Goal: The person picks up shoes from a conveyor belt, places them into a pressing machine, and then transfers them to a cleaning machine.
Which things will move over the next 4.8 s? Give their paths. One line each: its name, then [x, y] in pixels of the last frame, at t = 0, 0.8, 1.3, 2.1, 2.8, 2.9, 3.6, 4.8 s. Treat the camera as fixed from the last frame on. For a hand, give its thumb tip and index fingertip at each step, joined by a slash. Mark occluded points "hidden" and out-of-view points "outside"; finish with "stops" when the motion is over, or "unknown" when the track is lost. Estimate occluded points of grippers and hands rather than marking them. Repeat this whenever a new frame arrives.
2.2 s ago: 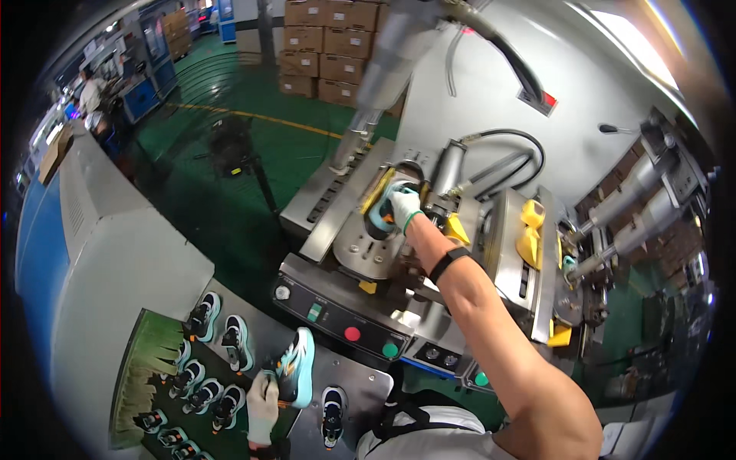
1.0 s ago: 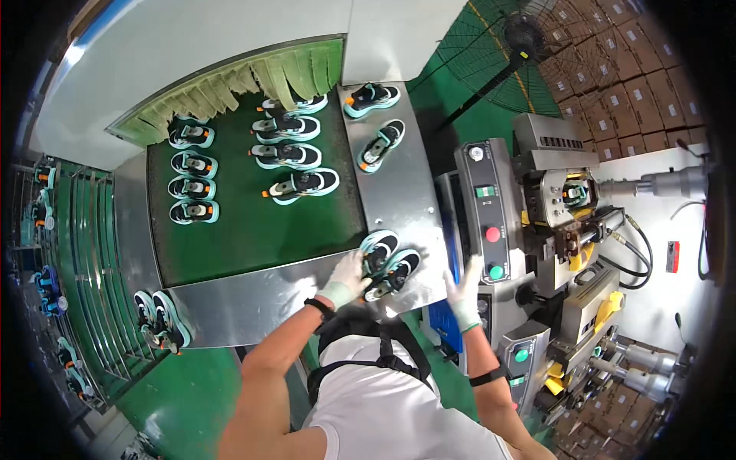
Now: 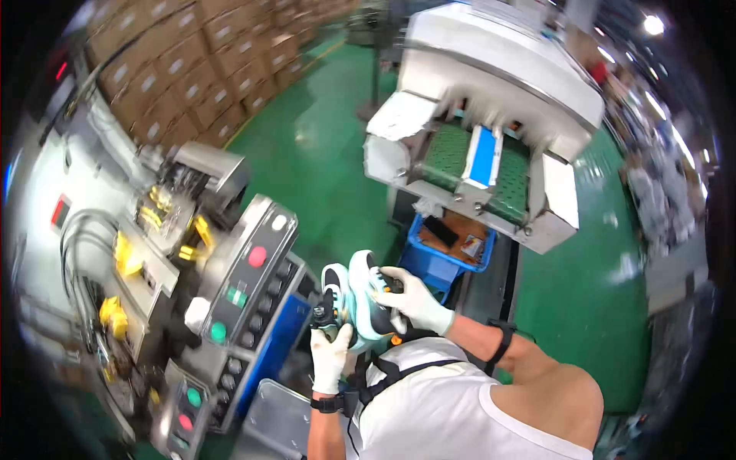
black and mint sneaker: [333, 301] [456, 145] [461, 119] stops
black and mint sneaker: [374, 299] [518, 149] hidden hidden [511, 134] stops
black and mint sneaker: outside outside outside outside [261, 260] [275, 237] [260, 200] hidden
black and mint sneaker: [175, 172] [175, 172] [175, 172] [175, 172] [175, 172] [175, 172] [185, 214] [293, 414]
left hand: [347, 328]/[335, 316] [446, 169]/[434, 148] outside outside [201, 268]/[182, 256] [190, 238]/[178, 234] [181, 228]/[181, 227] [309, 412]/[302, 419]
right hand: [377, 298]/[382, 273] [501, 159]/[515, 151] [361, 294]/[353, 279] [332, 415]/[313, 402] [274, 267]/[269, 271] [287, 242]/[280, 248] [272, 211]/[268, 206] [260, 319]/[227, 299]

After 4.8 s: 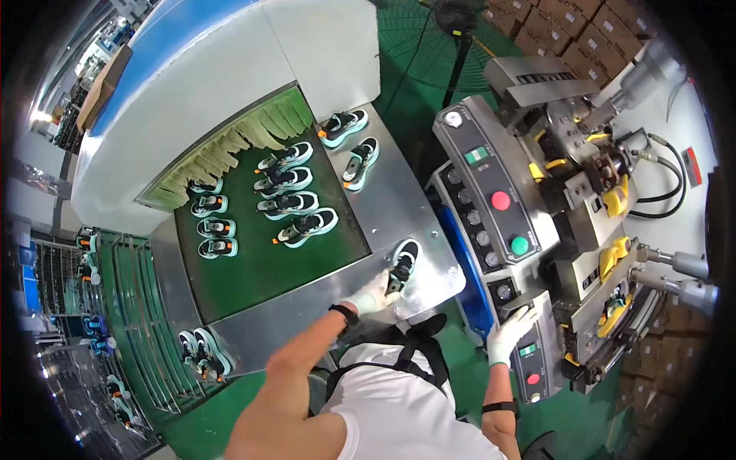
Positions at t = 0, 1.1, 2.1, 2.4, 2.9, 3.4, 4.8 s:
black and mint sneaker: hidden [608, 145] [608, 145] [608, 145] [608, 145] [553, 143] [386, 258]
black and mint sneaker: [306, 228] [400, 286] [571, 302] [564, 298] [551, 288] [523, 301] [577, 162]
left hand: [396, 290]/[391, 270] [425, 284]/[439, 257] [482, 266]/[485, 243] [475, 247]/[475, 221] [555, 160]/[565, 144] [540, 145]/[540, 125] [369, 290]/[364, 263]
right hand: [503, 318]/[539, 304] [446, 314]/[429, 296] [570, 338]/[565, 308] [566, 325]/[557, 296] [566, 312]/[558, 291] [554, 319]/[559, 298] [563, 155]/[565, 158]

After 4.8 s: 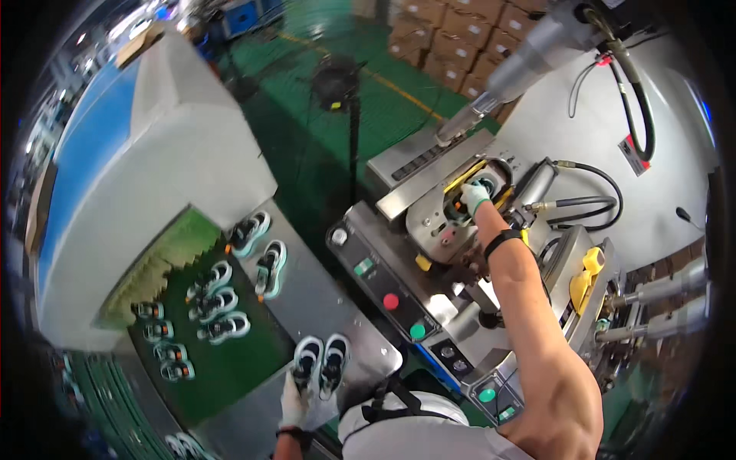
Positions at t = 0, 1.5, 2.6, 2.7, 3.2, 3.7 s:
black and mint sneaker: [306, 365] [414, 429] outside outside hidden hidden
black and mint sneaker: [333, 366] [418, 445] hidden hidden hidden hidden
black and mint sneaker: [177, 370] [177, 370] [177, 370] [177, 370] [177, 370] [200, 392]
left hand: [305, 391]/[290, 370] [380, 432]/[388, 417] outside [404, 434]/[408, 422] [190, 403]/[172, 405] [184, 387]/[179, 384]
right hand: [458, 189]/[462, 190] [406, 444]/[412, 438] outside outside [402, 431]/[415, 421] [334, 412]/[345, 392]

